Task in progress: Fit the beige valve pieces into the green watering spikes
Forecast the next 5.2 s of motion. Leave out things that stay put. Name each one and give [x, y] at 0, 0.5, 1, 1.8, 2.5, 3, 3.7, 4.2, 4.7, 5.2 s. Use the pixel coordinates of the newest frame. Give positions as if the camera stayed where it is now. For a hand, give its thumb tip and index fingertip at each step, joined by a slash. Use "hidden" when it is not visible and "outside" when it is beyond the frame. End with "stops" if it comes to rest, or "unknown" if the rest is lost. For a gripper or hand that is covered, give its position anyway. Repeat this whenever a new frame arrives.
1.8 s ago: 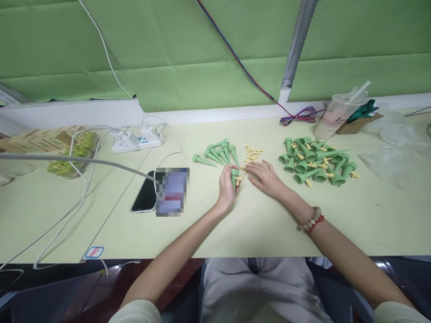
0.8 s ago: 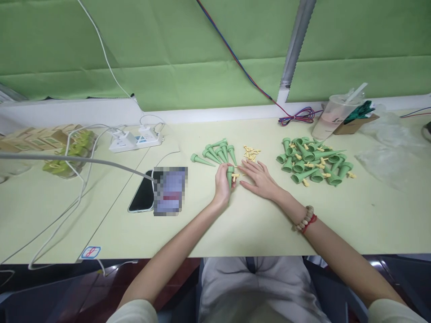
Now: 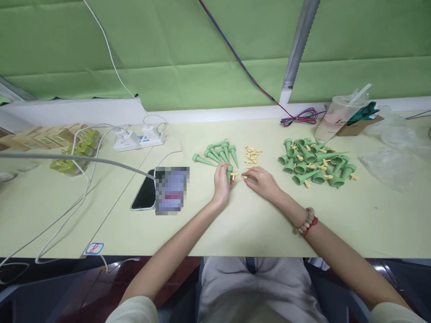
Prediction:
green watering spike: [229, 175] [230, 172] [227, 174] [232, 183] [235, 175] [234, 181] [238, 175] stops
beige T-shaped valve: [234, 176] [233, 174] [230, 177] [237, 176] [244, 179] [240, 171] [242, 180] [244, 182] [246, 183] [244, 180]
small beige valve pin: [245, 178] [248, 169] [247, 168] [243, 173] [246, 179] [249, 170] [246, 179] [247, 182] [250, 183] [247, 179]
left hand: [226, 166]/[231, 167] [228, 164]/[232, 167] [225, 166]/[233, 169] [229, 165]/[231, 175] [242, 171]/[238, 173] [231, 163]/[233, 169] [235, 167]/[241, 171] [236, 168]/[241, 171] [238, 169]/[243, 171] [235, 167]/[241, 171]
right hand: [246, 179]/[241, 177] [253, 166]/[246, 168] [250, 169]/[249, 166] [246, 171]/[241, 172] [239, 185]/[238, 184] [246, 174]/[246, 170] [244, 180]/[245, 181] [246, 176]/[252, 192] [247, 173]/[249, 192] [247, 174]/[247, 187]

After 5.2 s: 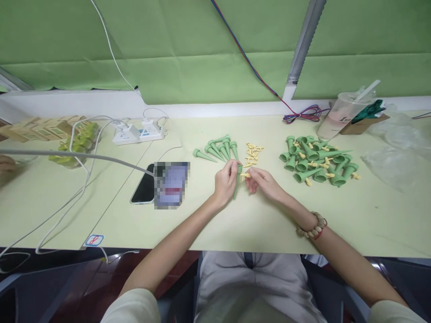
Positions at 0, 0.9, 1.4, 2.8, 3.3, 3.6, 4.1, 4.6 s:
green watering spike: [239, 171] [239, 173] [236, 176] [238, 173] [239, 175] [239, 172] [231, 170] [277, 145]
left hand: [236, 162]/[242, 167] [236, 162]/[241, 167] [233, 160]/[239, 166] [239, 163]/[242, 168] [243, 170]/[245, 172] [237, 165]/[241, 171] [231, 167]/[234, 164] [229, 165]/[229, 159]
right hand: [248, 170]/[248, 183] [247, 171]/[244, 181] [245, 176]/[244, 174] [244, 178]/[248, 186] [246, 174]/[251, 191] [244, 174]/[247, 189] [238, 174]/[233, 175] [276, 148]/[278, 138]

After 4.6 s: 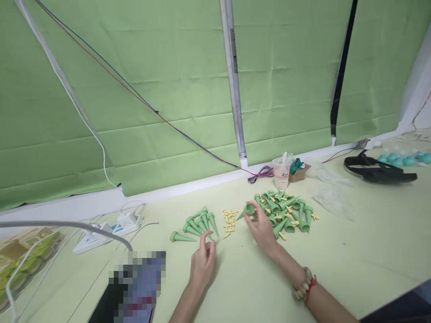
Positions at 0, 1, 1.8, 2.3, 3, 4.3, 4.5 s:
green watering spike: [213, 223] [213, 223] [213, 223] [218, 231] [213, 225] [217, 240] [221, 240]
beige T-shaped valve: [227, 236] [227, 236] [227, 236] [227, 236] [233, 241] [242, 229] [242, 224]
left hand: [213, 242]/[213, 235] [210, 241]/[210, 232] [221, 245]/[222, 240] [216, 235]/[218, 226] [217, 230]/[217, 223] [238, 236]/[226, 239] [233, 231]/[229, 234]
right hand: [247, 214]/[247, 204] [258, 210]/[261, 197] [240, 246]/[232, 235] [239, 243]/[234, 239] [239, 238]/[238, 241] [238, 228]/[239, 225] [240, 224]/[240, 220]

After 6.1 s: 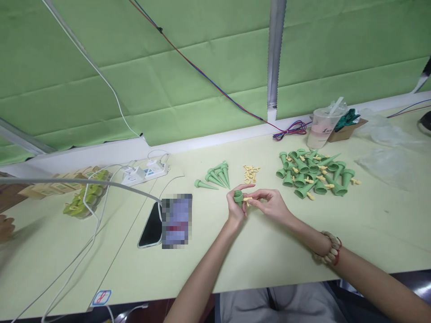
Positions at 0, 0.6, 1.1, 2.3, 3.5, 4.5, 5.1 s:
right hand: [247, 200]/[246, 199] [243, 204]/[242, 201] [249, 204]/[246, 209] [250, 200]/[245, 198] [249, 200]/[252, 211] [249, 203]/[252, 213] [245, 203]/[254, 215]

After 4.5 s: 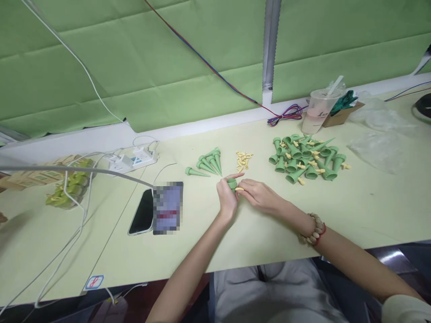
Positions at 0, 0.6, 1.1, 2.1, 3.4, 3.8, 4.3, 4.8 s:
beige T-shaped valve: [239, 189] [239, 187] [237, 186] [230, 183] [236, 188] stops
left hand: [228, 177]/[243, 173] [230, 179]/[242, 173] [224, 177]/[238, 171] [218, 173]/[238, 171] [225, 177]/[241, 179] stops
right hand: [239, 190]/[242, 199] [234, 190]/[244, 201] [234, 191]/[239, 194] [250, 172]/[247, 172] [237, 187]/[239, 189] stops

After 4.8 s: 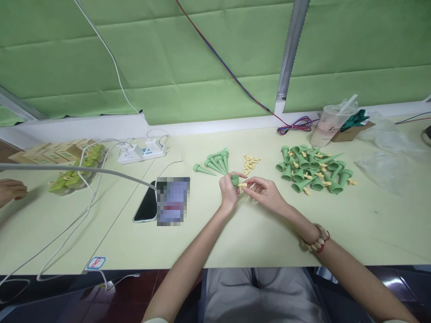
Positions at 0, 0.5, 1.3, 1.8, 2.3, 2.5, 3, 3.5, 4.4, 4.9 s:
green watering spike: [235, 181] [238, 182] [241, 181] [244, 182] [246, 183] [244, 182] [242, 182] [241, 182] [242, 181] [322, 147]
left hand: [233, 175]/[246, 178] [235, 175]/[249, 180] [236, 173]/[247, 177] [238, 173]/[249, 179] [239, 173]/[249, 182] [245, 179]/[250, 186] [234, 171]/[248, 179] [234, 175]/[242, 181] [236, 172]/[242, 172] [240, 175]/[237, 170]
right hand: [245, 188]/[244, 191] [249, 184]/[248, 192] [247, 187]/[246, 192] [247, 187]/[248, 196] [248, 187]/[250, 198] [247, 185]/[252, 197] [246, 190]/[248, 199] [241, 186]/[244, 199] [242, 187]/[238, 178] [317, 151]/[329, 141]

